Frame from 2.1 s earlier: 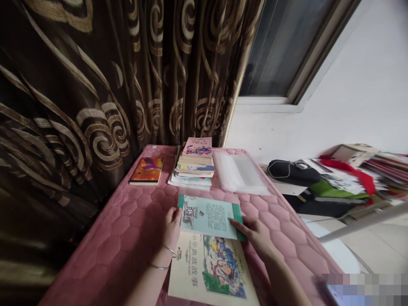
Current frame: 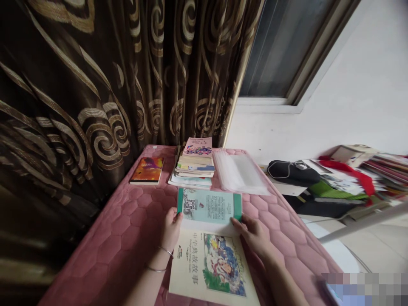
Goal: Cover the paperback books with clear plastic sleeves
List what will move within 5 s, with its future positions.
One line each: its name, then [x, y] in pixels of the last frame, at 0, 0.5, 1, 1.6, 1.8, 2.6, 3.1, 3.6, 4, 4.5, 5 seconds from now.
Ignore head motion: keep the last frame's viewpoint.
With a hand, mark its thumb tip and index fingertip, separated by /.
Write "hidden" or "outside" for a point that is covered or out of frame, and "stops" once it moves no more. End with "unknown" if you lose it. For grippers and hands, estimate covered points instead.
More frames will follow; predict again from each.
clear plastic book sleeve: [209, 235] [209, 234] [209, 235] [209, 237] [209, 240] [208, 245] [205, 244] [205, 246] [206, 246] [207, 246] [207, 242]
left hand: [184, 211]/[182, 215] [182, 212]/[180, 217] [182, 212]/[180, 217] [189, 217]/[184, 213] [186, 215]/[182, 210] [210, 219]/[204, 202] [201, 214]/[201, 200] [196, 205]/[192, 191] [189, 204]/[184, 192] [187, 228]/[185, 215] [187, 228]/[184, 215]
right hand: [233, 218]/[230, 222] [232, 218]/[229, 219] [232, 220]/[232, 225] [230, 219]/[227, 220] [228, 217]/[230, 222] [228, 216]/[225, 213] [195, 201]/[195, 193] [206, 205]/[213, 195] [214, 206]/[221, 196] [201, 208]/[207, 198] [181, 191]/[187, 192]

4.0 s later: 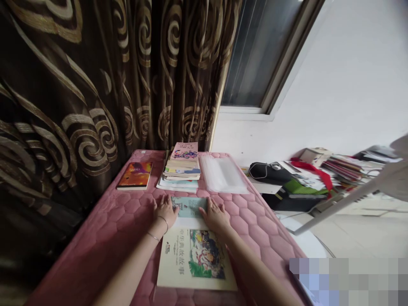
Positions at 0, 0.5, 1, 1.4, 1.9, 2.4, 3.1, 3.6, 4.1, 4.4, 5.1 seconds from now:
green paperback book: [193, 240] [193, 240] [194, 239] [192, 239] [193, 242] [194, 240] [194, 239] [194, 239] [193, 240] [193, 235] [176, 238]
clear plastic book sleeve: [193, 247] [193, 246] [193, 242] [192, 244] [193, 248] [194, 246] [194, 246] [194, 245] [193, 245] [193, 241] [184, 239]
left hand: [177, 206]/[172, 196] [175, 230]/[173, 217] [175, 230]/[173, 218] [175, 230]/[173, 219] [221, 234]/[209, 215] [221, 233]/[211, 217] [193, 212]/[194, 212] [182, 204]/[182, 195] [185, 198]/[182, 192] [182, 196]/[179, 192] [137, 247]/[137, 251]
right hand: [200, 207]/[207, 198] [188, 209]/[194, 200] [169, 195]/[176, 196] [180, 215]/[182, 215] [213, 216]/[212, 214] [210, 194]/[216, 200] [216, 214]/[221, 220] [228, 241]/[226, 243] [223, 259]/[230, 275] [224, 258]/[229, 263] [196, 204]/[194, 203]

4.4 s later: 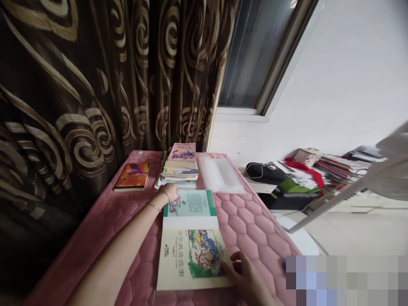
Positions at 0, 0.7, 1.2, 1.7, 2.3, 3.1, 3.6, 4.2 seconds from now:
green paperback book: [192, 236] [175, 240] [179, 242] [175, 241] [175, 241] [175, 240] [170, 240] [167, 237]
clear plastic book sleeve: [192, 242] [183, 240] [187, 242] [183, 241] [183, 241] [185, 241] [179, 244] [179, 244]
left hand: [180, 197]/[177, 193] [135, 250]/[135, 254] [149, 251]/[165, 234] [173, 273]/[182, 243] [178, 273]/[182, 241] [188, 272]/[182, 241] [183, 222]/[186, 236] [177, 221]/[179, 222]
right hand: [224, 258]/[228, 263] [195, 205]/[192, 203] [198, 206]/[196, 205] [170, 225]/[174, 205] [183, 215]/[183, 207] [210, 232]/[212, 237] [195, 225]/[188, 218] [172, 234]/[175, 217]

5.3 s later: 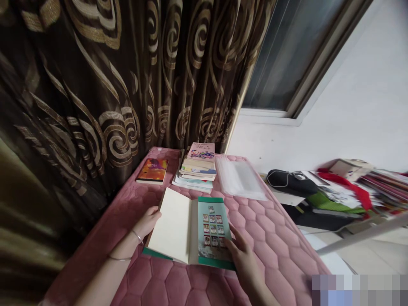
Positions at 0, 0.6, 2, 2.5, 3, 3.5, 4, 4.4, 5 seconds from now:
left hand: [161, 214]/[163, 213] [160, 216]/[156, 219] [164, 216]/[162, 215] [159, 240]/[163, 228] [153, 267]/[155, 248] [156, 276]/[156, 253] [167, 279]/[167, 253] [165, 283]/[167, 255] [163, 208]/[170, 201]
right hand: [223, 235]/[222, 222] [221, 236]/[221, 229] [221, 241]/[221, 244] [196, 242]/[192, 226] [157, 216]/[155, 206] [156, 214]/[157, 202] [155, 232]/[152, 218] [156, 223]/[156, 207] [159, 206]/[166, 196]

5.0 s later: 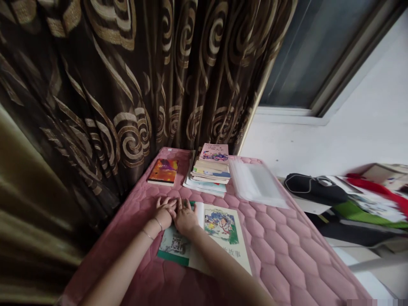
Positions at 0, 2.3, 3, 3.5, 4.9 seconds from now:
green paperback book: [204, 237] [226, 249] [226, 269] [226, 263] [228, 253]
clear plastic book sleeve: [209, 239] [226, 249] [228, 267] [227, 259] [225, 231]
left hand: [175, 210]/[182, 203] [221, 290]/[221, 289] [188, 236]/[186, 233] [199, 247]/[195, 232] [195, 271]/[202, 252]
right hand: [171, 208]/[178, 197] [230, 204]/[222, 198] outside/[241, 299] [266, 301]/[258, 273] [252, 219]/[249, 204]

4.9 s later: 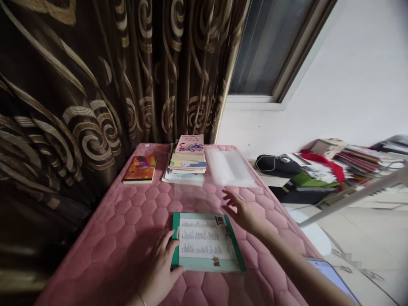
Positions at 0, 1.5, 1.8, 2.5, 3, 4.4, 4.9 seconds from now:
green paperback book: [205, 241] [203, 242] [203, 241] [206, 235] [205, 237] [207, 234] [206, 233]
clear plastic book sleeve: [202, 221] [202, 224] [202, 217] [200, 204] [199, 196] stops
left hand: [175, 267]/[182, 246] [177, 262]/[183, 245] [175, 242]/[175, 248] unknown

